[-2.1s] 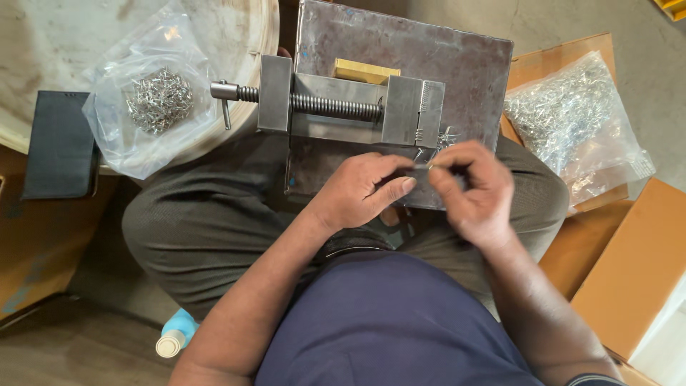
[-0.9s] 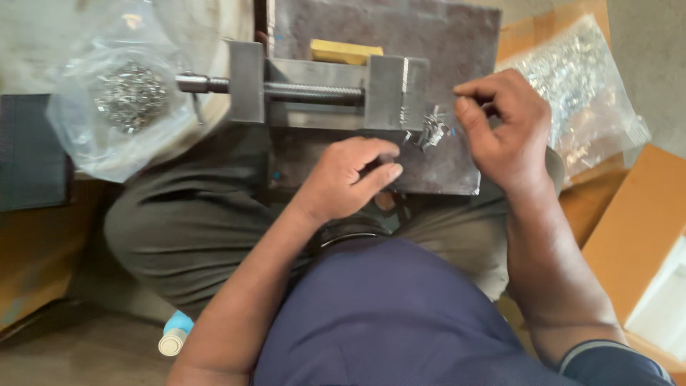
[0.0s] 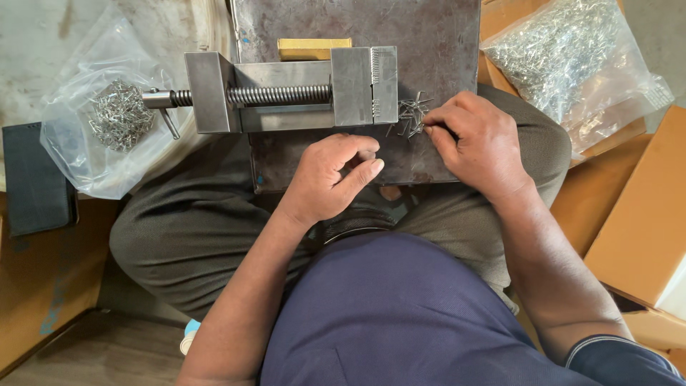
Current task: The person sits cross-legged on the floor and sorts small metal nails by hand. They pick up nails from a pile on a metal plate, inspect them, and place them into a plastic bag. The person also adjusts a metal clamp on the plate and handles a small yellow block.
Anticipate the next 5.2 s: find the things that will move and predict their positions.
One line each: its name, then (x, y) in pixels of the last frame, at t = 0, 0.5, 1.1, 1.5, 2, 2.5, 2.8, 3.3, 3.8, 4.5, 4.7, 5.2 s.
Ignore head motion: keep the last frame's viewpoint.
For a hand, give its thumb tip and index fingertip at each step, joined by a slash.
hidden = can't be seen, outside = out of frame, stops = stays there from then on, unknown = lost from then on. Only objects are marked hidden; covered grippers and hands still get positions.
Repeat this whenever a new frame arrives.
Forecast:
small metal nail: (422, 127) (394, 163) (383, 159) (389, 114) (379, 107) hidden hidden hidden hidden hidden hidden hidden
small bunch of metal nails: hidden hidden hidden hidden hidden hidden hidden hidden hidden (395, 143) (388, 153) (386, 158)
left hand: (379, 165)/(376, 151) (381, 171)/(383, 153) (378, 169)/(376, 165) (380, 172)/(378, 154) (380, 174)/(378, 156) (376, 171)/(374, 157) (374, 170)/(371, 158) (377, 169)/(372, 156) (377, 170)/(372, 158) (380, 172)/(377, 137) (382, 168)/(382, 146) (394, 174)/(388, 156)
right hand: (429, 126)/(430, 120) (407, 159)/(404, 157) (393, 166)/(395, 159) (404, 112)/(408, 106) (392, 110)/(392, 103) (442, 109)/(443, 104) (430, 141)/(429, 133) (411, 144)/(412, 133) (399, 131)/(404, 123) (413, 138)/(407, 143) (402, 139)/(397, 145) (393, 155)/(392, 156)

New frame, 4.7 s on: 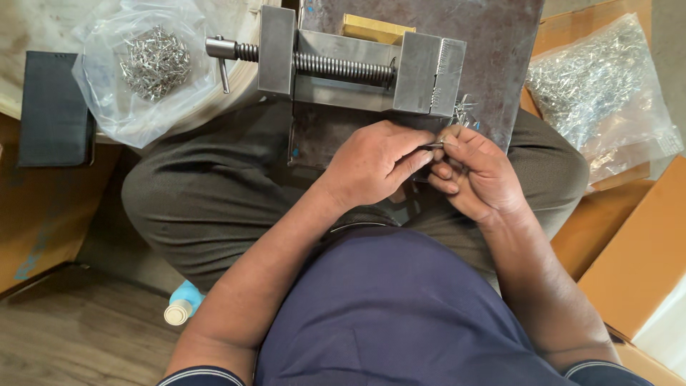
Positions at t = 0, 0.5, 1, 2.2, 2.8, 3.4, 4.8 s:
small bunch of metal nails: (434, 145) (432, 149) (431, 153) (431, 162) (431, 160) (432, 154) (426, 166)
left hand: (427, 158)/(431, 136) (445, 164)/(434, 147) (440, 164)/(426, 156) (428, 179)/(412, 178) (427, 169)/(418, 169) (426, 164)/(421, 167) (424, 175)/(413, 183)
right hand: (451, 133)/(444, 138) (438, 148)/(435, 149) (447, 148)/(440, 150) (445, 158)/(448, 153) (465, 94)/(468, 88) (475, 118)/(477, 110) (473, 100)/(478, 95)

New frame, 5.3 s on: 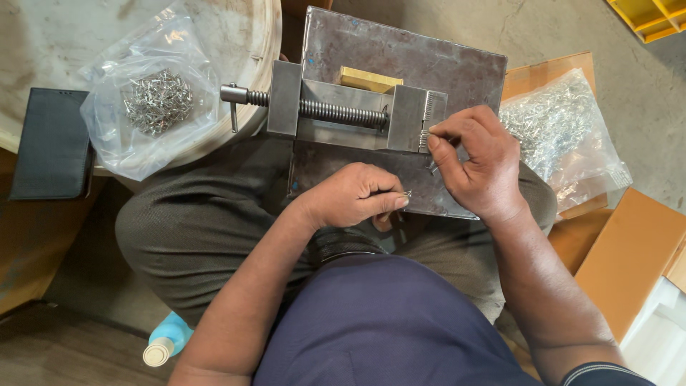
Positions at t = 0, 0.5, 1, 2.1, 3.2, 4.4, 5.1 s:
right hand: (435, 135)/(436, 131) (429, 180)/(428, 167) (410, 206)/(410, 200) (437, 147)/(441, 146) (410, 200)/(411, 188) (436, 146)/(438, 143) (427, 152)/(429, 144)

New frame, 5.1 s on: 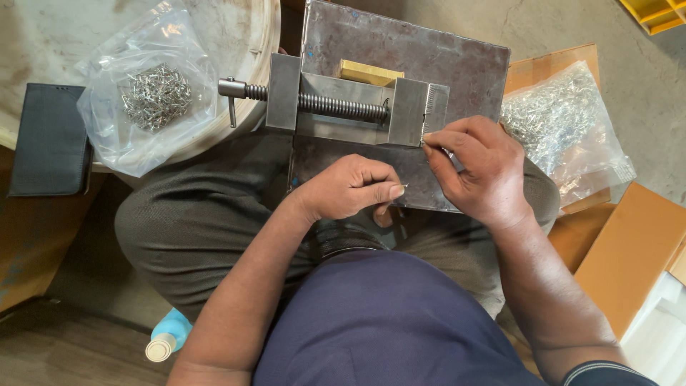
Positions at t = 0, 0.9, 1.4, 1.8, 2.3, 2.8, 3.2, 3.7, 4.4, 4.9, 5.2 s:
small metal nail: hidden (401, 185) (433, 153) (426, 140) (423, 142) hidden hidden hidden hidden hidden hidden
left hand: (400, 190)/(393, 205) (397, 187)/(388, 206) (404, 179)/(371, 143) (418, 154)/(358, 85) (416, 151)/(357, 82) (417, 151)/(361, 81) (417, 151)/(355, 81) (423, 154)/(363, 80) (422, 153)/(362, 82) stops
right hand: (429, 146)/(432, 138) (405, 191)/(409, 183) (444, 154)/(451, 148) (438, 144)/(443, 138) (431, 147)/(435, 137) (437, 148)/(440, 133) (476, 149)/(476, 141) (458, 147)/(460, 137) (446, 155)/(450, 146) (452, 150)/(459, 151) (453, 158)/(460, 152)

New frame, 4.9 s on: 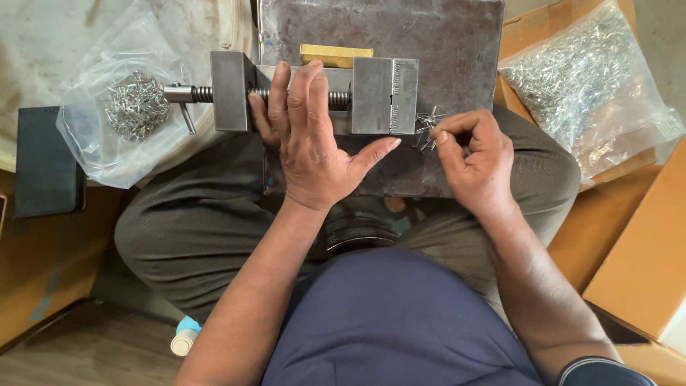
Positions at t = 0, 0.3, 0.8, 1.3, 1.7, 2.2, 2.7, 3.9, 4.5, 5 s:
small metal nail: (432, 140) (429, 144) (415, 158) (431, 153) (415, 160) (405, 166) (399, 165) (396, 134) (396, 133) (394, 128)
left hand: (397, 140)/(318, 73) (393, 138)/(319, 72) (392, 145)/(320, 75) (391, 142)/(323, 77) (399, 166)/(389, 149) (395, 163)/(394, 169) (387, 166)/(384, 171) (395, 137)/(348, 84) stops
right hand: (440, 131)/(449, 131) (442, 139)/(450, 132) (432, 164)/(428, 156) (438, 157)/(438, 144) (432, 169)/(422, 159) (415, 168)/(406, 165) (408, 170)/(409, 163) (406, 135)/(410, 127) stops

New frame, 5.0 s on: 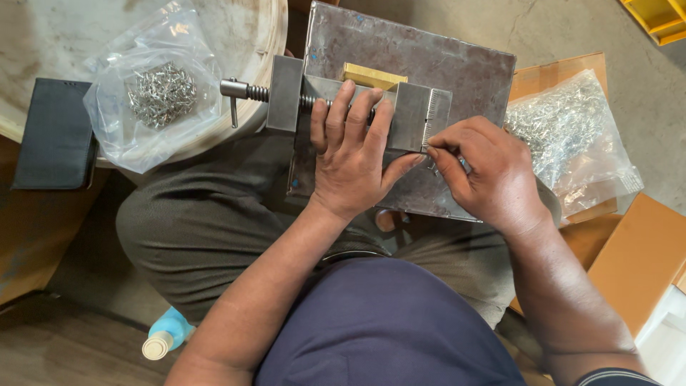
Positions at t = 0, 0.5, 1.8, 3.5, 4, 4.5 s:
left hand: (419, 156)/(387, 103) (418, 156)/(381, 104) (417, 149)/(387, 89) (423, 148)/(397, 97) (433, 159)/(403, 95) (437, 175)/(396, 94)
right hand: (434, 152)/(437, 144) (438, 154)/(441, 144) (434, 220)/(441, 205) (448, 201)/(455, 202) (458, 208)/(464, 206) (451, 210)/(459, 210)

